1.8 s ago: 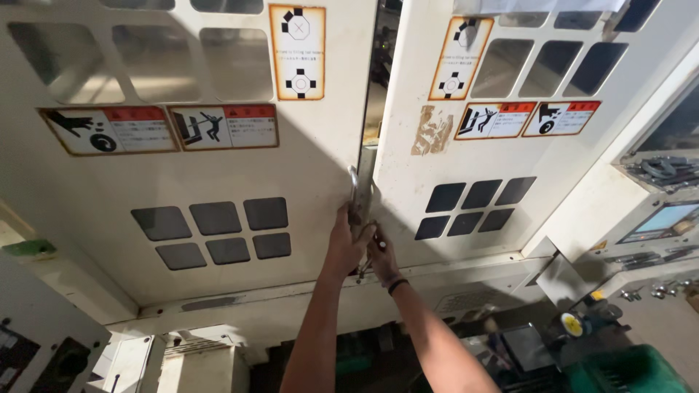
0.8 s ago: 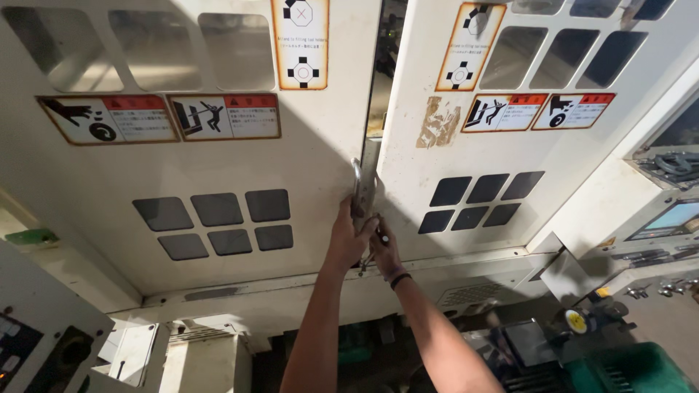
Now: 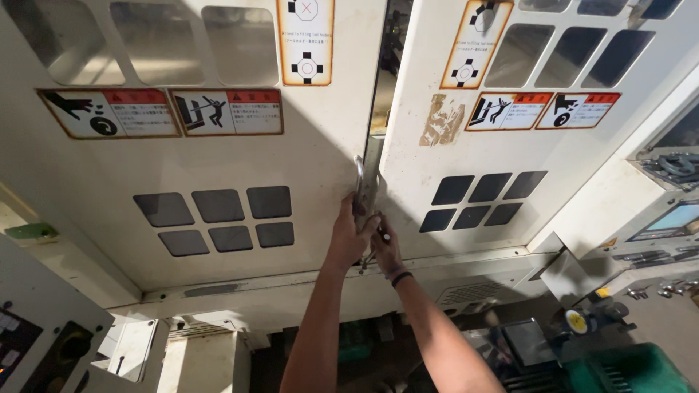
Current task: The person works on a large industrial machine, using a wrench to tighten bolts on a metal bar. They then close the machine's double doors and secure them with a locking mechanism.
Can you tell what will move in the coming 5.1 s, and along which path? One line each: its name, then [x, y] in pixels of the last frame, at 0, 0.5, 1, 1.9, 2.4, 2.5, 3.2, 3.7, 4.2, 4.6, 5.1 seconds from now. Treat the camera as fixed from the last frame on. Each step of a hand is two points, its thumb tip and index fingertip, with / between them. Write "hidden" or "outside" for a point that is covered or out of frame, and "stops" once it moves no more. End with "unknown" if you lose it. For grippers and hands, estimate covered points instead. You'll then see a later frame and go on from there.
right hand: [372, 230]/[375, 212] [373, 229]/[376, 213] [373, 230]/[377, 211] [374, 230]/[377, 212] [373, 232]/[375, 213] [373, 233]/[374, 214] [370, 231]/[375, 212] [363, 235]/[361, 221] [369, 236]/[365, 222] stops

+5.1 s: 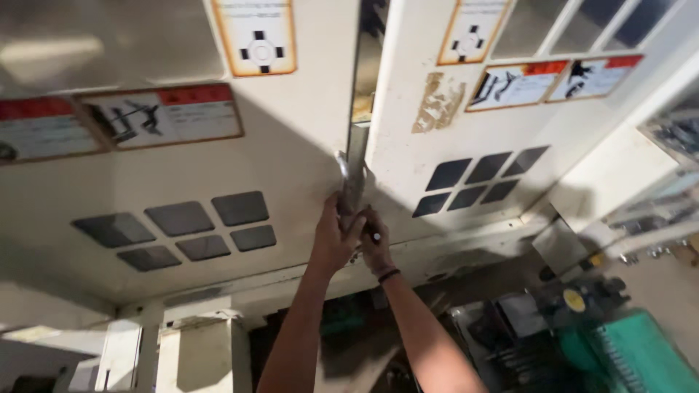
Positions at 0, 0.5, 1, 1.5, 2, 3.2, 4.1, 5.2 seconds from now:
left hand: [361, 222]/[339, 195] [359, 217]/[335, 192] [364, 214]/[340, 188] [362, 214]/[338, 189] [362, 216]/[338, 190] [362, 218]/[337, 190] [370, 231]/[335, 185] [373, 233]/[335, 185]

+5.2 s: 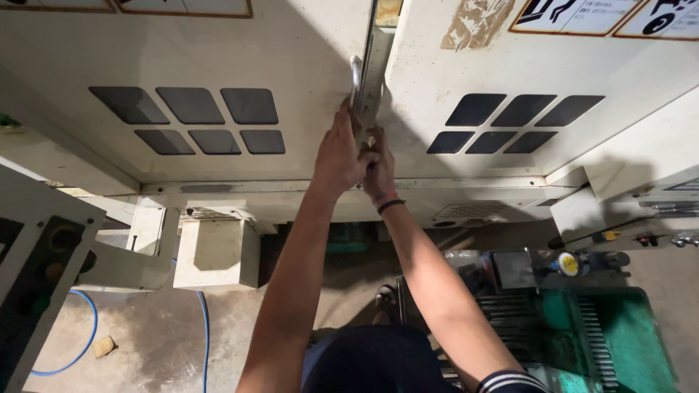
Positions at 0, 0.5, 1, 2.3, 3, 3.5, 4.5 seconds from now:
left hand: [376, 157]/[346, 96] [376, 167]/[344, 94] [370, 163]/[346, 99] [374, 157]/[345, 100] [372, 147]/[348, 103] [369, 147]/[347, 104] [370, 160]/[361, 149]

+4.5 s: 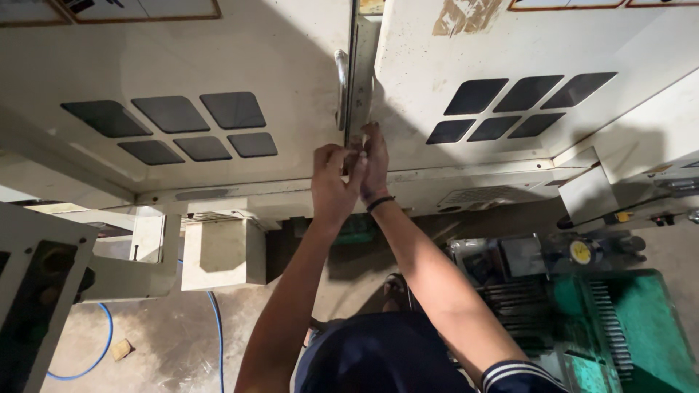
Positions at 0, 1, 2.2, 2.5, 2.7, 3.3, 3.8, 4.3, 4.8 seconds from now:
small metal shaft: [349, 164] [354, 162] [351, 166] [348, 167] [345, 168] [314, 153] [346, 116] stops
left hand: [364, 161]/[353, 150] [364, 160]/[359, 152] [358, 159]/[359, 161] [353, 159]/[357, 162] [361, 161]/[359, 164] [330, 134]/[322, 129] [366, 112]/[350, 94] [367, 121]/[348, 95] [366, 122]/[347, 98]
right hand: [362, 139]/[358, 132] [363, 146]/[361, 145] [361, 144]/[365, 147] [365, 146]/[365, 147] [369, 143]/[369, 143] [357, 149]/[357, 148] [357, 150]/[358, 152] [357, 152]/[360, 155] [353, 151]/[353, 154]

